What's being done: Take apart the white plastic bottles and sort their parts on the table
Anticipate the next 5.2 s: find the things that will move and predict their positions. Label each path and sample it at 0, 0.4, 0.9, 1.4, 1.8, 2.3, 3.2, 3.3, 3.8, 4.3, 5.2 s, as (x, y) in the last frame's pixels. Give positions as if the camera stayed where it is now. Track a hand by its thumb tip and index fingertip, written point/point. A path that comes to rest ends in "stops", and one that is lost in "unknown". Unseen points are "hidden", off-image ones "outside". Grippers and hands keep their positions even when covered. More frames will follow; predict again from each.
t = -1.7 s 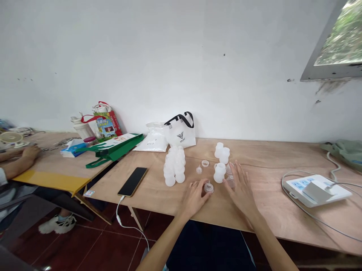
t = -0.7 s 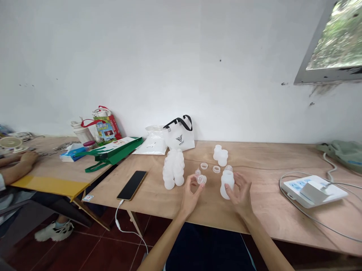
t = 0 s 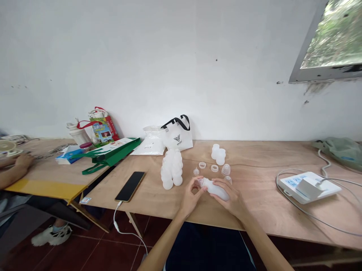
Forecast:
right hand: (213, 193)/(212, 184) (217, 189)/(213, 185) (210, 193)/(209, 184) (217, 186)/(210, 186) (212, 189)/(210, 185) (211, 191)/(209, 184) stops

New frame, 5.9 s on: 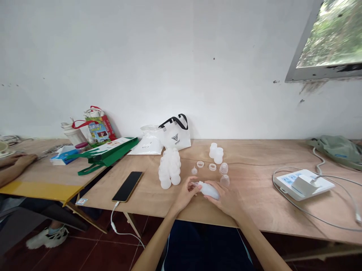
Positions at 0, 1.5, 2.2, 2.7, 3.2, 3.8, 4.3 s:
white plastic bottle: (210, 191) (217, 182) (211, 186) (213, 184) (212, 187) (212, 190) (213, 192)
clear nipple with screw collar: (200, 185) (209, 174) (203, 177) (203, 178) (202, 182) (201, 184) (203, 187)
clear dome cap: (225, 181) (196, 189) (198, 188) (187, 176) (195, 179) (197, 183) (198, 184)
left hand: (202, 186)/(199, 180) (202, 187)/(203, 183) (206, 194)/(204, 185) (185, 174)/(185, 169) (194, 179)/(193, 173) (199, 184)/(199, 179) (201, 187)/(202, 180)
right hand: (207, 195)/(205, 183) (213, 186)/(213, 175) (207, 190)/(207, 184) (210, 188)/(211, 179) (209, 191)/(209, 182) (210, 193)/(208, 182) (208, 196)/(207, 190)

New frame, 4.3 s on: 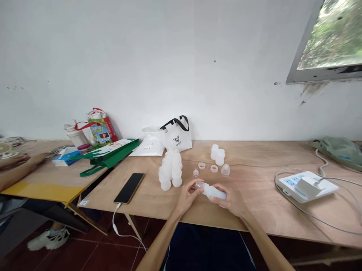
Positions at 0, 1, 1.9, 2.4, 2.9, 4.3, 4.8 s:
white plastic bottle: (215, 193) (207, 191) (147, 165) (152, 171) (156, 168) hidden (164, 160)
clear nipple with screw collar: (205, 188) (202, 183) (131, 167) (149, 165) (153, 163) hidden hidden
clear dome cap: (200, 186) (201, 181) (124, 167) (148, 164) (153, 161) hidden (162, 154)
left hand: (203, 189)/(204, 182) (204, 189)/(202, 178) (140, 169)/(129, 159) (151, 168)/(147, 165) (157, 173)/(152, 174) unknown
right hand: (210, 198)/(209, 191) (204, 200)/(202, 184) (211, 192)/(205, 182) (210, 192)/(205, 184) (209, 193)/(205, 184) (209, 193)/(205, 189) (209, 194)/(207, 187)

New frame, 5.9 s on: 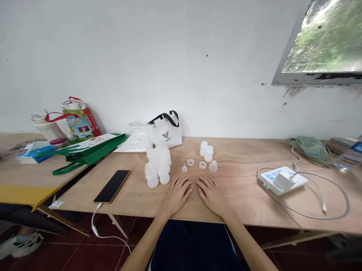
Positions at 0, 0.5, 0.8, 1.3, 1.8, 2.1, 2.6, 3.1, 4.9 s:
white screw ring: (191, 162) (191, 162) (191, 162) (191, 162) (191, 162) (191, 162) (191, 162) (195, 163) (193, 183)
white screw ring: (203, 165) (203, 165) (203, 165) (203, 165) (203, 165) (203, 165) (203, 165) (203, 168) (195, 193)
white plastic bottle: (204, 148) (204, 148) (204, 148) (204, 148) (204, 148) (204, 148) (204, 148) (204, 148) (231, 165)
white plastic bottle: (209, 154) (209, 154) (209, 154) (209, 154) (209, 154) (209, 154) (209, 154) (209, 154) (231, 173)
left hand: (191, 189)/(193, 183) (191, 190)/(192, 184) (191, 190)/(192, 184) (191, 190)/(192, 184) (191, 190)/(192, 184) (191, 190)/(193, 184) (191, 180)/(194, 174) (204, 173)/(201, 169) (184, 170)/(186, 168)
right hand: (200, 189)/(195, 183) (199, 189)/(195, 183) (200, 189)/(195, 183) (200, 189)/(195, 183) (200, 189)/(195, 183) (200, 190)/(195, 183) (200, 190)/(196, 183) (201, 188)/(196, 184) (234, 170)/(233, 170)

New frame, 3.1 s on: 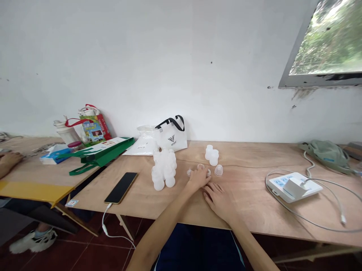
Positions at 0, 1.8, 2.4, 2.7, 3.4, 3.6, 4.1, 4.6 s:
white screw ring: (200, 166) (198, 185) stops
white screw ring: (208, 172) (200, 194) stops
white plastic bottle: (209, 152) (237, 170) (210, 180) (209, 176) stops
white plastic bottle: (214, 157) (237, 178) (213, 192) (211, 187) stops
clear dome cap: (218, 170) (218, 170) (218, 170) (219, 170) (221, 174) (224, 177) (229, 193) (224, 192)
clear silicone nipple: (189, 172) (191, 172) (189, 171) (189, 170) (188, 188) stops
clear silicone nipple: hidden hidden hidden hidden (188, 172) (190, 173) (191, 178) (189, 184)
left hand: (209, 177)/(207, 172) (189, 173)/(191, 172) (187, 172)/(190, 171) (188, 170)/(191, 170) (183, 185)/(191, 176) (189, 175)/(194, 174) (194, 174)/(193, 185) (190, 177)/(191, 177)
right hand: (206, 192)/(201, 188) (241, 174)/(239, 175) (222, 187)/(217, 190) (226, 170)/(221, 173) (219, 179)/(219, 172) (221, 182)/(223, 175) (225, 197)/(229, 188) (237, 192)/(236, 190)

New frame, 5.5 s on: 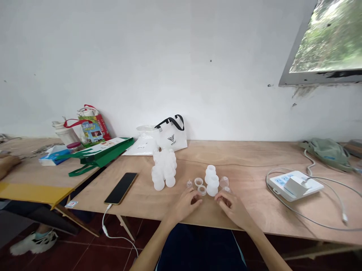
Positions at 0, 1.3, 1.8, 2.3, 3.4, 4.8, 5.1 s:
white screw ring: (202, 190) (202, 190) (202, 190) (202, 190) (200, 189) (192, 190) (190, 188)
right hand: (221, 200)/(216, 204) (210, 199)/(209, 200) unknown

